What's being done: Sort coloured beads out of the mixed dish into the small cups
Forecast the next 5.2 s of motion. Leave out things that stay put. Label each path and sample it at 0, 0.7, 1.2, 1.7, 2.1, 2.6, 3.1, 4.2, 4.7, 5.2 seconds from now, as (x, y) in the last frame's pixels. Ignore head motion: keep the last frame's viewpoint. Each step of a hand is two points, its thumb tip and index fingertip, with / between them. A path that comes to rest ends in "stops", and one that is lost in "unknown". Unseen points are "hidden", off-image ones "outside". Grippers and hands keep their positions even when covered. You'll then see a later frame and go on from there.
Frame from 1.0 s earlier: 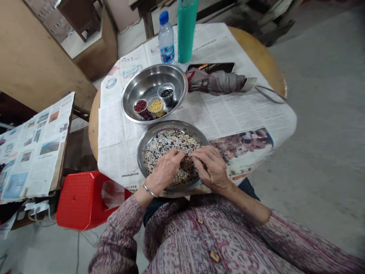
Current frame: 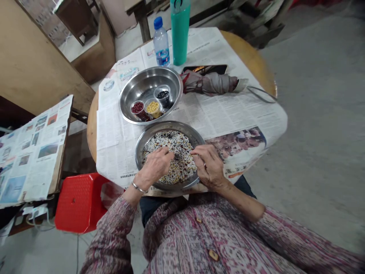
left hand: (167, 159)/(171, 161) (178, 157)/(183, 159) (161, 156)/(168, 157) (186, 151)/(190, 140) (174, 169)/(177, 168) (171, 165)/(173, 154) (157, 153)/(161, 153) (168, 143)/(166, 137) (168, 177)/(165, 177) (165, 167)/(171, 157)

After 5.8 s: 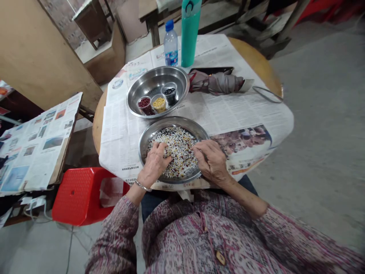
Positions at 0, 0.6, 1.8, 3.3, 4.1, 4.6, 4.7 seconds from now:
left hand: (168, 156)/(169, 147) (188, 154)/(193, 143) (158, 159)/(161, 160) (153, 159)/(156, 161) stops
right hand: (195, 150)/(191, 152) (197, 149)/(192, 151) (175, 172)/(175, 175) (166, 150)/(163, 153) (156, 147)/(152, 149) (179, 151)/(174, 154) (175, 162)/(169, 164)

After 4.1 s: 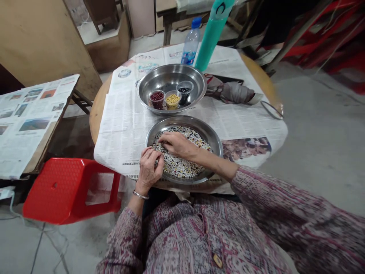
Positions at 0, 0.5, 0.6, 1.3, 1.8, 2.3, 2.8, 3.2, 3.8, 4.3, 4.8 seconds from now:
left hand: (161, 156)/(164, 159) (162, 155)/(164, 159) (162, 155)/(164, 159) (162, 154)/(162, 163) (161, 155)/(162, 162) (162, 154)/(162, 162) (162, 155)/(163, 162) (162, 155)/(162, 162) (158, 154)/(157, 152) (159, 154)/(163, 155) (159, 154)/(163, 155)
right hand: (163, 143)/(157, 145) (187, 151)/(181, 153) (183, 161)/(176, 162) (182, 153)/(179, 149) (186, 148)/(181, 150) (182, 153)/(179, 156) (185, 151)/(179, 154) (174, 149)/(170, 149) (157, 153)/(153, 150) (179, 138)/(173, 140) (189, 155)/(177, 156)

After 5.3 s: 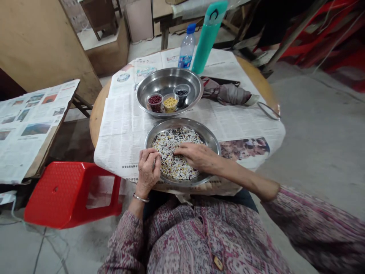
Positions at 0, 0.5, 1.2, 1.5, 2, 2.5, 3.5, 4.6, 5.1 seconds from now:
right hand: (185, 156)/(173, 157) (156, 152)/(153, 146) (187, 138)/(181, 137) (172, 164)/(168, 165) (170, 138)/(165, 139) (185, 158)/(180, 159) unknown

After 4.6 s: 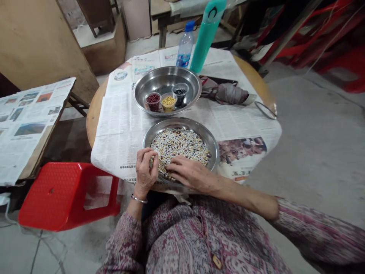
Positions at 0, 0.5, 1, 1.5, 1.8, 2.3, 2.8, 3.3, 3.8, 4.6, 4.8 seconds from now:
mixed coloured beads: (179, 152) (178, 153) (179, 151) (176, 154) (177, 152) (179, 153) (176, 153) stops
left hand: (155, 156)/(158, 155) (154, 156)/(158, 154) (154, 156)/(157, 154) (153, 156)/(157, 154) (153, 156)/(157, 154) (153, 157)/(157, 154) (153, 157)/(157, 155) (153, 157)/(157, 154) (162, 152)/(165, 145) (193, 167)/(195, 163) (170, 157)/(175, 158)
right hand: (172, 171)/(168, 171) (171, 140)/(166, 140) (167, 175)/(162, 170) (177, 144)/(171, 141) (173, 169)/(171, 172) (163, 153)/(159, 154) (180, 144)/(179, 142) (172, 159)/(166, 161) (187, 156)/(181, 151) (205, 154)/(196, 145) (201, 154)/(193, 149)

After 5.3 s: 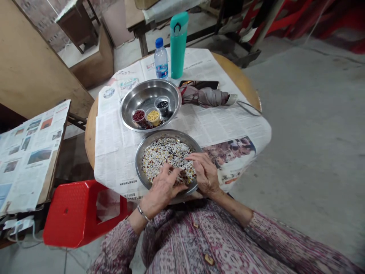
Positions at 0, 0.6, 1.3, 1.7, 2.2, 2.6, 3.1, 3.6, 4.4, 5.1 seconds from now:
left hand: (184, 184)/(182, 170) (166, 148)/(170, 146) (177, 174)/(181, 175) (172, 148)/(165, 139) (175, 175)/(177, 177) (180, 155)/(175, 144) (176, 179)/(176, 177) (190, 174)/(192, 166) (181, 177)/(180, 176) (171, 167)/(174, 165)

